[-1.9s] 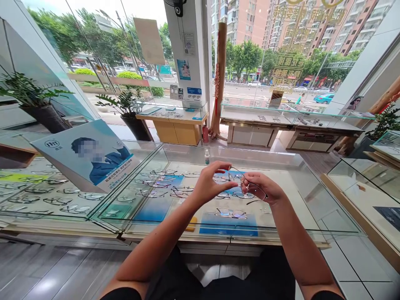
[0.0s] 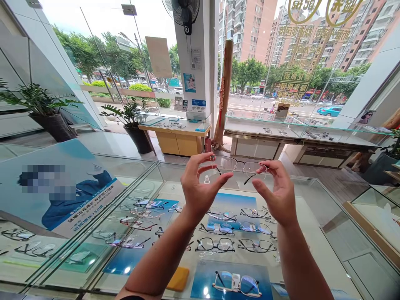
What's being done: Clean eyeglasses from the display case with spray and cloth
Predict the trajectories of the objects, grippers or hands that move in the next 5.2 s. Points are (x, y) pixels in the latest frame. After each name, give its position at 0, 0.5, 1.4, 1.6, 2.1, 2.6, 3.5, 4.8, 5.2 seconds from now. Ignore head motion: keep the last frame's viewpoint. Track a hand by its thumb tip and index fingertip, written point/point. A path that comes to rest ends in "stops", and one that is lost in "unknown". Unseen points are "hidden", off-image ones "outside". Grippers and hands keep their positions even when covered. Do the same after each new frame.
right hand: (252, 178)/(258, 164) (255, 178)/(263, 163) (255, 178)/(263, 162) (255, 178)/(264, 162) (256, 177)/(264, 160) (254, 173)/(264, 155) stops

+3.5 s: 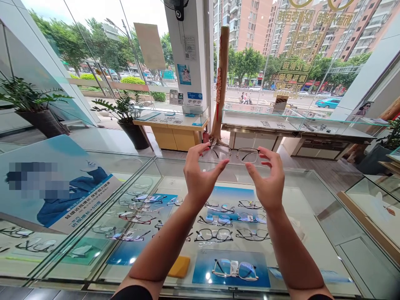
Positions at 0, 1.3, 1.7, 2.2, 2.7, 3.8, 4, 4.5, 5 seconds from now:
right hand: (247, 162)/(258, 148) (248, 163)/(257, 148) (248, 163)/(257, 149) (247, 162)/(255, 148) (249, 163)/(258, 148) (264, 157)/(255, 154) (265, 157)/(255, 154) (265, 158)/(256, 154) (263, 161)/(255, 156)

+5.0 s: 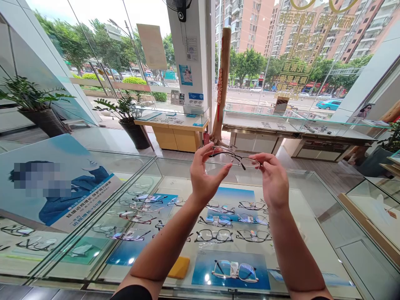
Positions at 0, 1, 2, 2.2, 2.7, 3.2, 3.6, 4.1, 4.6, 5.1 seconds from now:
thin metal eyeglasses with dark temple tips: (233, 156) (238, 165) (235, 165) (234, 166) (234, 166) (238, 170) (234, 165) (235, 163) (200, 195) (180, 220)
left hand: (231, 165)/(215, 144) (239, 177)/(231, 147) (234, 165)/(234, 163) (236, 166)/(233, 163) (236, 165)/(234, 163) (231, 166)/(231, 167) (228, 160)/(226, 161) (238, 169)/(236, 172) (202, 196)/(199, 199) (183, 213)/(184, 211)
right hand: (264, 162)/(256, 158) (245, 167)/(244, 172) (244, 168)/(241, 174) (242, 169)/(240, 175) (242, 169)/(238, 174) (243, 169)/(237, 171) (243, 167)/(239, 169) (240, 169)/(236, 169) (234, 213)/(228, 208) (285, 264)/(287, 264)

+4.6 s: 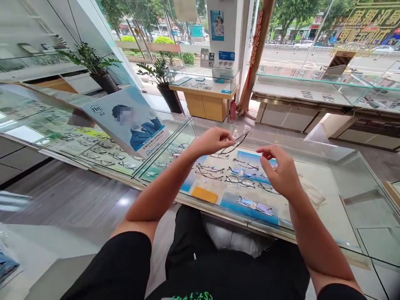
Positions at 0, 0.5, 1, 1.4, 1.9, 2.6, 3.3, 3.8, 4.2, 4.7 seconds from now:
thin metal eyeglasses with dark temple tips: (231, 144) (211, 165) (213, 163) (215, 163) (215, 163) hidden hidden hidden hidden hidden
dark thin-rimmed eyeglasses: hidden hidden hidden hidden hidden (255, 151) (259, 154) (261, 154) stops
left hand: (234, 144)/(231, 147) (214, 160)/(214, 160) (214, 161)/(215, 160) (216, 156)/(217, 153) (217, 153)/(216, 152) (256, 151)/(253, 151) (259, 154)/(256, 155) (261, 156)/(257, 156) stops
right hand: (262, 158)/(257, 154) (296, 211)/(297, 212) (314, 211)/(301, 209) (314, 211)/(303, 221) (302, 216)/(306, 213) (275, 172)/(281, 169) (262, 158)/(268, 158) stops

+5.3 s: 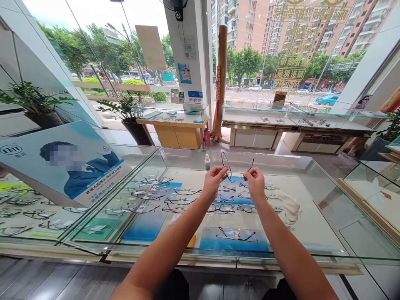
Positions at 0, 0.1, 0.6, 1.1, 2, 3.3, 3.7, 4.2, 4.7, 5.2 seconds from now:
dark thin-rimmed eyeglasses: (235, 169) (235, 169) (223, 163) (232, 164) (224, 174) (243, 168) (243, 169) (241, 169) (251, 163) (249, 165)
small spray bottle: (208, 162) (208, 162) (208, 162) (208, 162) (208, 162) (208, 162) (208, 162) (208, 162) (215, 154) (217, 163)
left hand: (228, 169)/(226, 170) (226, 168)/(224, 169) (225, 168)/(223, 168) (227, 170)/(227, 171) (223, 166)/(223, 167) (219, 167)/(212, 160) (221, 168)/(212, 162) (225, 168)/(215, 159) (221, 155)/(219, 152) (216, 159)/(219, 153)
right hand: (244, 173)/(248, 174) (244, 173)/(248, 175) (232, 186)/(228, 172) (239, 180)/(240, 161) (231, 179)/(231, 182) (234, 176)/(231, 172) (232, 177)/(230, 173) (232, 176)/(229, 173) (240, 171)/(236, 170) (244, 169)/(238, 171)

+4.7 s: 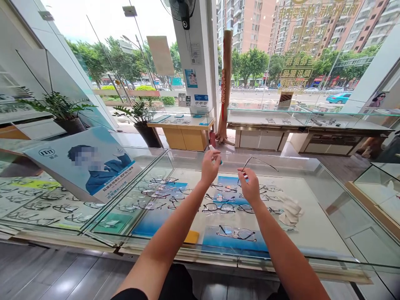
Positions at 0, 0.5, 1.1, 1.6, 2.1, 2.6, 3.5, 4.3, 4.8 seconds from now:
dark thin-rimmed eyeglasses: (251, 164) (248, 167) (234, 173) (231, 177) (241, 170) (244, 169) (267, 162) (302, 161) (304, 161)
small spray bottle: (216, 156) (217, 164) (207, 169) (208, 166) (208, 163) (209, 161) (206, 168) (217, 170) (217, 170)
left hand: (222, 157)/(220, 153) (216, 160)/(220, 155) (201, 157)/(212, 177) (219, 164)/(219, 181) (230, 171)/(223, 186) (212, 166)/(211, 165) (207, 173)/(206, 169) (279, 265)/(251, 235) (301, 273)/(292, 255)
right hand: (240, 172)/(236, 171) (244, 170)/(238, 172) (231, 178)/(226, 183) (228, 181)/(223, 188) (240, 172)/(235, 176) (245, 169)/(240, 172) (270, 162)/(264, 166) (307, 160)/(300, 164) (308, 160)/(301, 165)

